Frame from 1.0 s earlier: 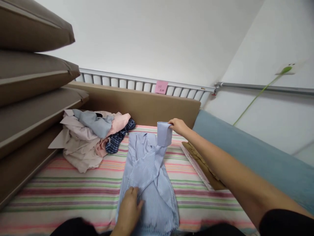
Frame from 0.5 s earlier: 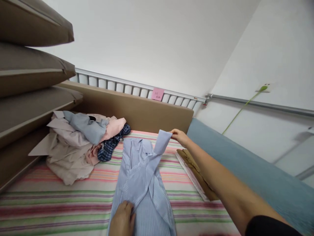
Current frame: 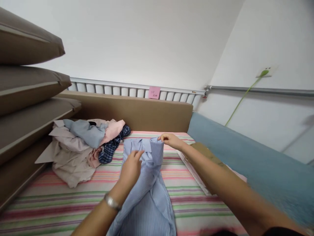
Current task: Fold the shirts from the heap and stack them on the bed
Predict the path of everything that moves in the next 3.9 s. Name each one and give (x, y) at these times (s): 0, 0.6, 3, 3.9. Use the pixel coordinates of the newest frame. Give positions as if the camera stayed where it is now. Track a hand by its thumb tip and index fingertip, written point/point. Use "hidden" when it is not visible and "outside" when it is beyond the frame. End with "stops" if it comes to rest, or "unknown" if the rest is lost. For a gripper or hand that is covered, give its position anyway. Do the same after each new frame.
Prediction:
light blue striped shirt: (145, 187) (147, 196) (141, 176) (140, 201)
left hand: (139, 161)/(144, 152) (160, 142)/(163, 143) unknown
right hand: (162, 143)/(163, 143) (162, 144)/(159, 140) (135, 146)/(136, 140) (144, 210)/(142, 210)

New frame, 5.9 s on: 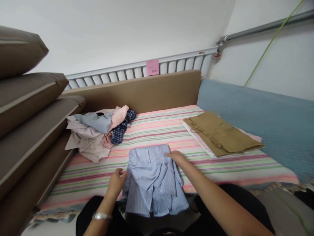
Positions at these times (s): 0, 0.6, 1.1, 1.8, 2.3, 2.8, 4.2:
light blue striped shirt: (153, 179) (157, 166) (157, 150) (158, 150) (158, 149) (156, 150) (158, 147)
left hand: (127, 171)/(123, 170) (140, 144)/(139, 145) (155, 145)/(154, 140) (150, 146)/(155, 141) (134, 161)/(136, 159) (145, 152)/(144, 156) (152, 158)/(149, 148)
right hand: (166, 154)/(168, 157) (167, 142)/(166, 143) (165, 145)/(164, 143) (178, 150)/(171, 149) (182, 156)/(175, 150) (179, 154)/(173, 147) (159, 152)/(159, 154)

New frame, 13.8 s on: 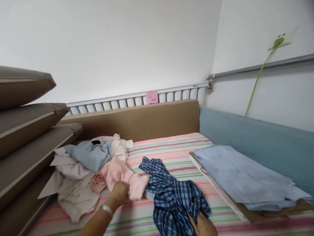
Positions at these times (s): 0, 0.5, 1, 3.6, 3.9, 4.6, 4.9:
navy plaid shirt: (174, 197) (176, 207) (178, 212) (181, 224) (170, 213) (152, 208) (156, 211)
pink shirt: (120, 177) (85, 202) (45, 229) stops
right hand: (190, 212)/(185, 208) (189, 210)/(186, 206) (189, 208)/(187, 206) (188, 192)/(187, 198) (168, 156)/(160, 162) (188, 223)/(185, 220) outside/(151, 226)

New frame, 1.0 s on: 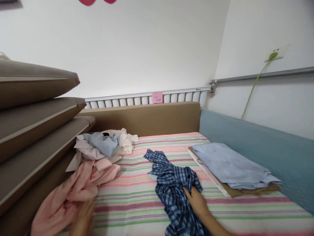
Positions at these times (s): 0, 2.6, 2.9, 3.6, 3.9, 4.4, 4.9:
navy plaid shirt: (176, 190) (178, 196) (172, 179) (156, 182) (161, 180) (169, 186) (172, 199)
right hand: (185, 187)/(184, 186) (185, 174)/(185, 179) (172, 142)/(166, 146) (183, 192)/(182, 191) (159, 202)/(157, 190) (186, 193)/(187, 193) (191, 222)/(188, 222)

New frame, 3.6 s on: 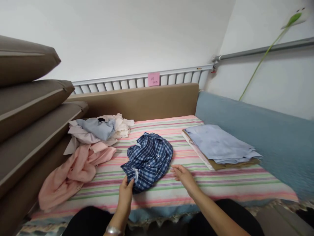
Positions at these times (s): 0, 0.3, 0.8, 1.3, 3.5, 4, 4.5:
navy plaid shirt: (149, 160) (152, 158) (159, 163) (161, 173) hidden (147, 95) (143, 134)
left hand: (137, 177)/(135, 173) (150, 198)/(159, 188) (161, 209)/(156, 187) (149, 194)/(154, 192) unknown
right hand: (172, 167)/(171, 166) (149, 176)/(148, 167) (174, 168)/(175, 168) (176, 189)/(174, 189) unknown

